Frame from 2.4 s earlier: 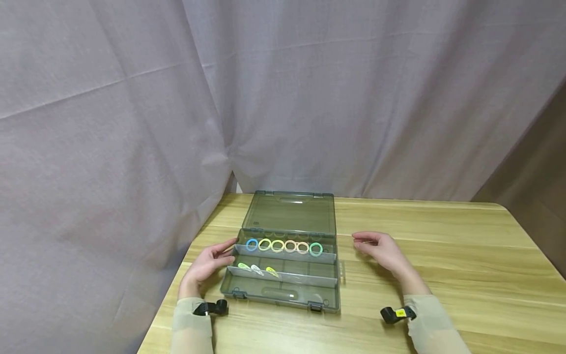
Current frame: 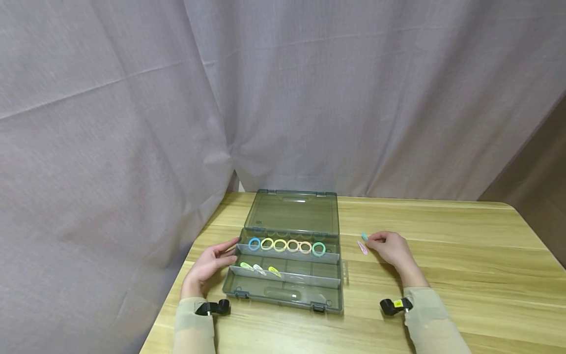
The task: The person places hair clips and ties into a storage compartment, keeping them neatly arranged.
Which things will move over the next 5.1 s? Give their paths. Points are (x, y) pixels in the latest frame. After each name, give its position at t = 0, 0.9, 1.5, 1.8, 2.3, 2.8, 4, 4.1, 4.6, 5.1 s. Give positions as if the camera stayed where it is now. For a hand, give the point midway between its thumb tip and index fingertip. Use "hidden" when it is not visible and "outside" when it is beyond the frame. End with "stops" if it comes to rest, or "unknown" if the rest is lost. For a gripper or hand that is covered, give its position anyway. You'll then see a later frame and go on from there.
light blue hair clip: (366, 238) (321, 246) (291, 268) (289, 269) (292, 272) stops
right hand: (376, 240) (332, 249) (302, 268) (300, 270) (304, 269) (305, 268) (374, 242) (374, 244) (371, 247) (371, 248)

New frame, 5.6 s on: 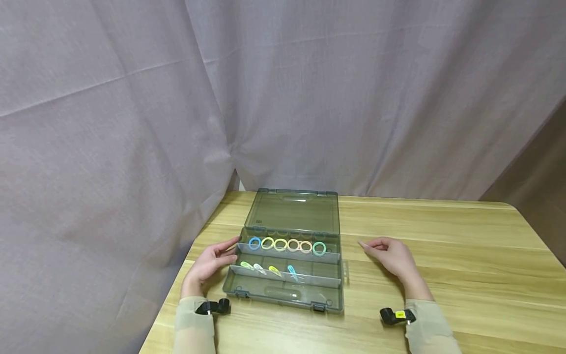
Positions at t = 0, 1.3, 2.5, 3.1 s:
pink hair clip: (363, 245) (347, 242) (305, 267) hidden
right hand: (373, 246) (352, 237) (313, 267) unknown

